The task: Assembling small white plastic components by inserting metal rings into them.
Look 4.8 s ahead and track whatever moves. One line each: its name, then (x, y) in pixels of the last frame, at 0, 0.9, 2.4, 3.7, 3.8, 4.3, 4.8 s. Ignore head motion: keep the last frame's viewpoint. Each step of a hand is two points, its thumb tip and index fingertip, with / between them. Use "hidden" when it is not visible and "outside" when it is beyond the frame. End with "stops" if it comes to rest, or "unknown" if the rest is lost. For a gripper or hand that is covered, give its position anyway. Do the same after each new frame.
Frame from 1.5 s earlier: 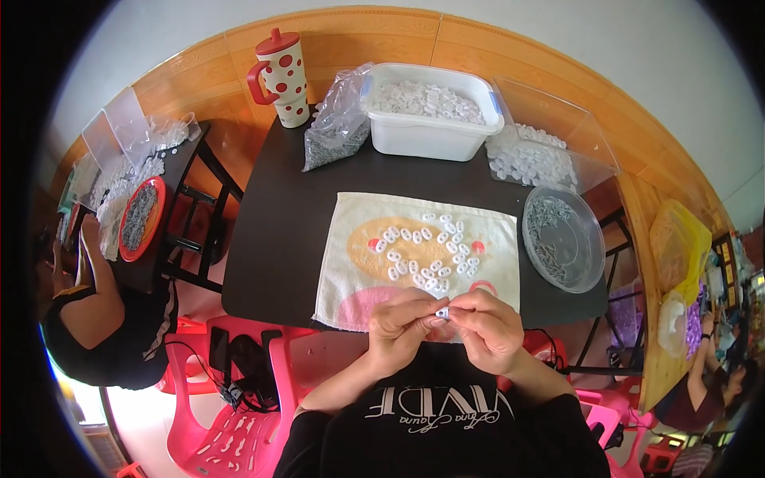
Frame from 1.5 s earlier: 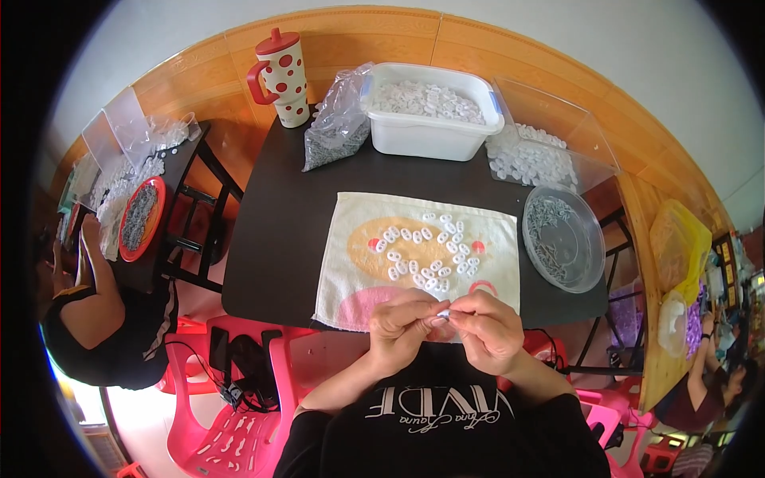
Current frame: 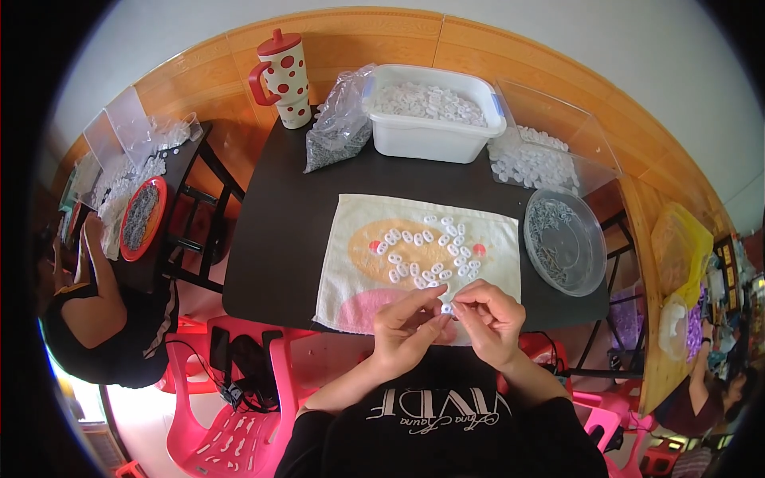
left hand: (443, 320)/(446, 289) (449, 320)/(448, 303) (412, 306)/(414, 283) (460, 282)/(463, 268) (457, 284)/(462, 274) (450, 292)/(458, 286) (452, 294)/(459, 280)
right hand: (456, 306)/(457, 302) (457, 306)/(457, 305) (505, 220)/(503, 215) (480, 303)/(477, 291) (481, 303)/(479, 292) (519, 286)/(517, 278) (557, 256)/(555, 254)

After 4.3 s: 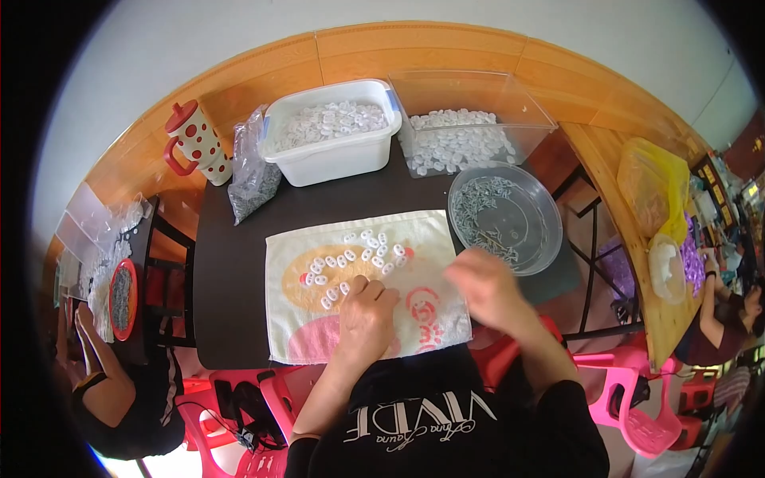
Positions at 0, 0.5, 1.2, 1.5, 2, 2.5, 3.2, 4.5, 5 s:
left hand: (388, 305)/(394, 297) (389, 307)/(390, 292) (401, 305)/(405, 296) (399, 304)/(407, 289) (401, 305)/(412, 292) (393, 307)/(405, 295) (398, 312)/(404, 297) (402, 316)/(397, 298) (404, 319)/(402, 307)
right hand: (461, 280)/(454, 274) (506, 235)/(504, 233) (505, 230)/(505, 228) (509, 234)/(504, 229) (516, 228)/(507, 222) (510, 230)/(503, 225) (417, 296)/(411, 295) (414, 303)/(410, 300) (407, 305)/(412, 308)

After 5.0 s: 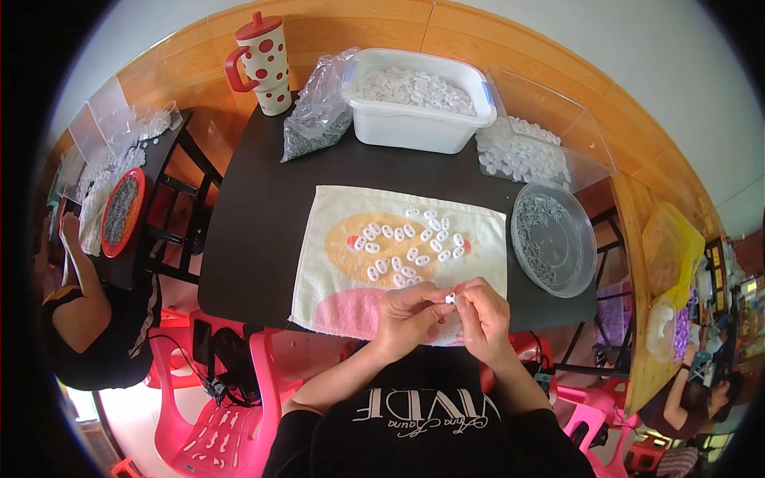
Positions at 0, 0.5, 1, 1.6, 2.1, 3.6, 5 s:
small white plastic component: (458, 252) (458, 252) (456, 253) (462, 264) (468, 276) (452, 289) hidden
left hand: (447, 309)/(450, 296) (447, 302)/(451, 289) (439, 294)/(447, 286) (442, 298)/(447, 288) (441, 299)/(446, 279) (440, 300)/(446, 284) (439, 305)/(448, 295)
right hand: (458, 296)/(463, 300) (488, 274)/(484, 271) (462, 264)/(459, 252) (480, 266)/(470, 255) (471, 276)/(470, 271) (452, 306)/(457, 290) (456, 305)/(453, 297)

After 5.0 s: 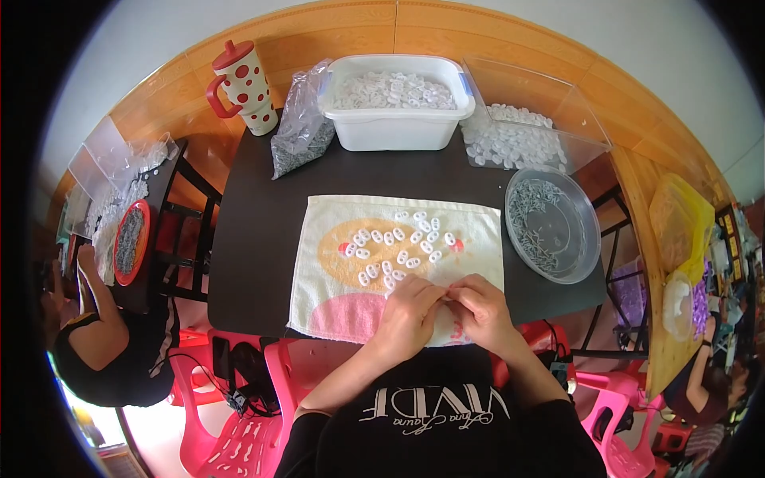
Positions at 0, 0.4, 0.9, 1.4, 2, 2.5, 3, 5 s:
left hand: (436, 302)/(444, 292) (436, 302)/(445, 295) (431, 315)/(442, 303) (430, 314)/(441, 307) (445, 312)/(452, 294) (449, 310)/(459, 296) (440, 297)/(442, 283) (425, 280)/(429, 267)
right hand: (455, 301)/(450, 293) (462, 300)/(455, 294) (455, 321)/(455, 310) (453, 323)/(451, 307) (562, 123)/(564, 123) (459, 247)/(448, 236) (448, 308)/(434, 298) (465, 275)/(459, 270)

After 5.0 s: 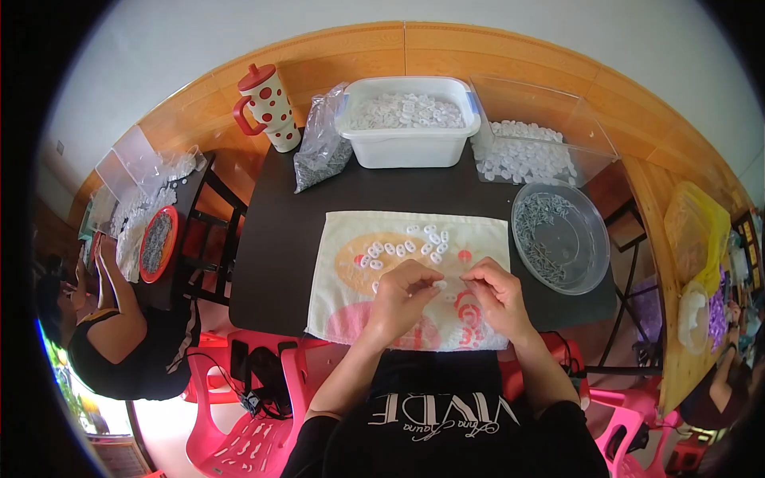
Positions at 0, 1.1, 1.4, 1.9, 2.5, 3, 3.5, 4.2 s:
small white plastic component: hidden hidden hidden hidden (404, 299) (438, 298) stops
left hand: (434, 290)/(437, 277) (363, 268)/(370, 259) (379, 281)/(383, 270) (386, 283)/(388, 277) (405, 283)/(410, 279) (431, 300)/(437, 291) stops
right hand: (472, 285)/(466, 280) (471, 289)/(472, 290) (468, 293)/(473, 292) (469, 293)/(471, 292) (468, 293)/(466, 294) (449, 289)/(447, 293) (448, 291)/(448, 295) (440, 292)/(446, 297)

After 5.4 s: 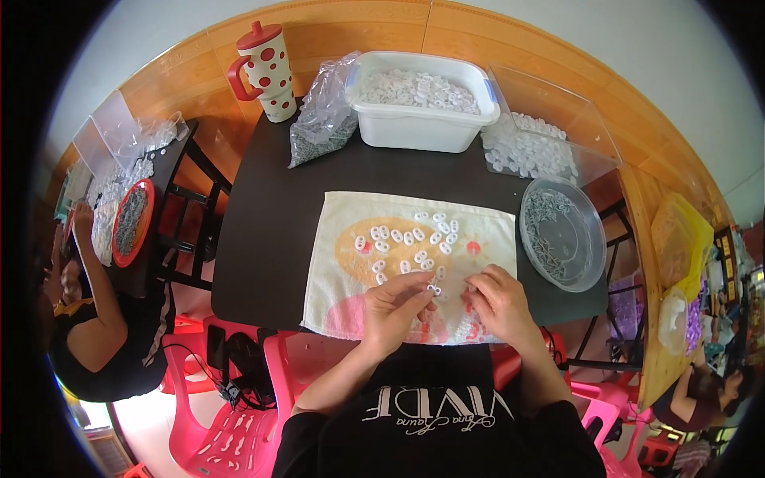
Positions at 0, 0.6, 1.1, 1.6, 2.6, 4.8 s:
small white plastic component: (435, 290) (439, 297) (439, 298) (440, 293) hidden (568, 115)
small white plastic component: hidden (454, 283) (442, 287) (440, 289) hidden (568, 114)
left hand: (426, 294)/(430, 274) (432, 301)/(437, 276) (433, 304)/(438, 274) (431, 299)/(437, 277) (449, 301)/(455, 294) (448, 312)/(454, 298)
right hand: (475, 292)/(472, 284) (459, 285)/(453, 279) (451, 287)/(445, 282) (446, 301)/(442, 285) (471, 305)/(465, 296) (581, 139)/(581, 140)

